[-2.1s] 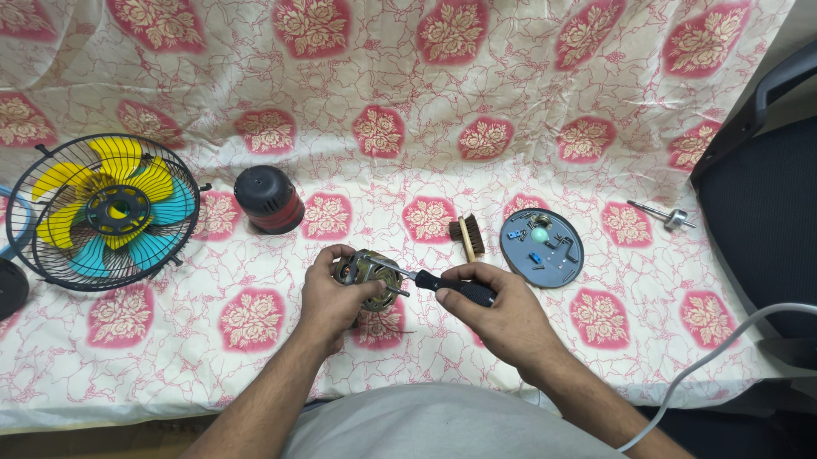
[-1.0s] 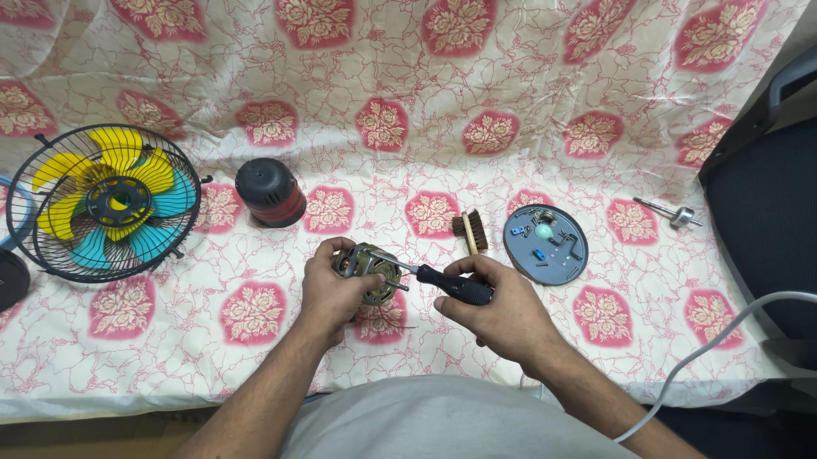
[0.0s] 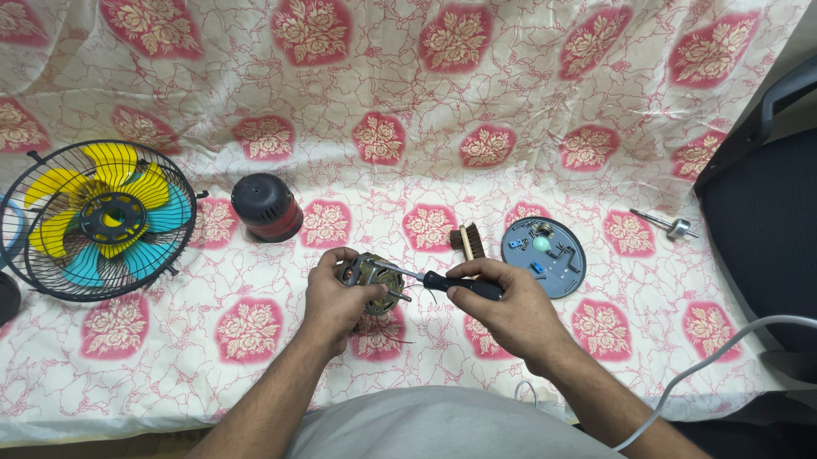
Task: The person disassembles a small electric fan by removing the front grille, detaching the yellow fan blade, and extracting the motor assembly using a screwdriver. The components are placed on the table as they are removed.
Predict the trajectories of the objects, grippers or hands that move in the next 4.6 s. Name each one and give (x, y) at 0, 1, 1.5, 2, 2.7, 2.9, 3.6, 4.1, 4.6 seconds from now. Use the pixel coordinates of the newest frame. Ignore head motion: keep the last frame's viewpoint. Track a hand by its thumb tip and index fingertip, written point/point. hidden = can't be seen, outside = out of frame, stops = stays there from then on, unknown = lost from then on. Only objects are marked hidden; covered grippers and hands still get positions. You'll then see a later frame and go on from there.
right hand: (451, 290)/(448, 280) (471, 267)/(459, 310) (471, 271)/(455, 300) (449, 290)/(451, 299) (460, 273)/(446, 299) (451, 289)/(452, 293) (442, 305)/(445, 283) (449, 298)/(444, 291) (459, 285)/(453, 290)

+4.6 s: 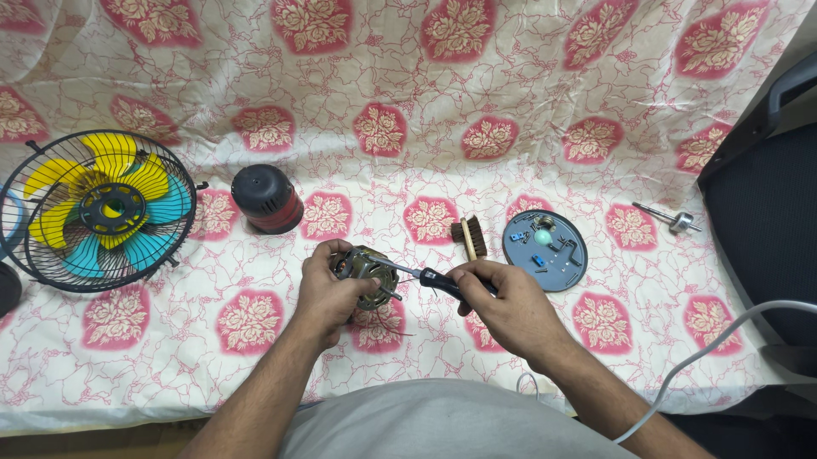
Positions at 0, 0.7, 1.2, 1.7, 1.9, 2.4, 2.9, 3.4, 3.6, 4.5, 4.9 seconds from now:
metal fan motor: (368, 275) (365, 274) (364, 276) (362, 273) (364, 272) (363, 270) (362, 260) (363, 254) stops
black-handled screwdriver: (434, 279) (433, 276) (432, 281) (428, 280) (433, 275) (435, 270) (434, 260) (434, 258) (438, 259) (436, 258) (433, 265)
left hand: (376, 285)/(351, 246) (375, 285)/(349, 246) (373, 286)/(349, 247) (373, 282)/(349, 242) (373, 283)/(347, 244) (373, 280)/(346, 238) (370, 270)/(345, 229) (370, 265)/(345, 223) stops
right hand: (460, 278)/(454, 283) (446, 284)/(444, 276) (454, 289)/(451, 290) (460, 276)/(448, 294) (451, 283)/(446, 277) (460, 271)/(453, 272) (469, 253)/(459, 267) (477, 246)/(456, 268) (458, 273)/(453, 262) (465, 264)/(457, 263) (470, 258)/(461, 284)

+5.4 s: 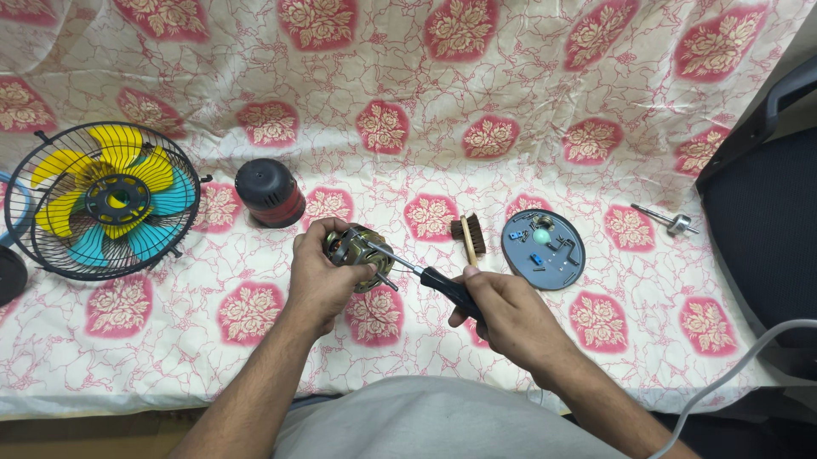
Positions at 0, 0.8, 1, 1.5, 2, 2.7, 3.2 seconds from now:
metal fan motor: (361, 256) (372, 259) (373, 260) (374, 256) (372, 242) (377, 234) (376, 234)
black-handled screwdriver: (431, 277) (437, 284) (438, 285) (436, 291) (439, 307) (436, 299) (437, 308)
left hand: (371, 272)/(345, 227) (384, 277)/(358, 233) (386, 279)/(360, 234) (387, 276)/(363, 231) (382, 262)/(364, 218) (381, 256)/(369, 217) (382, 254)/(367, 214)
right hand: (465, 272)/(450, 302) (449, 306)/(448, 295) (462, 292)/(450, 302) (447, 303)/(446, 299) (440, 332)/(439, 318) (435, 326)/(435, 322) (428, 337)/(428, 337)

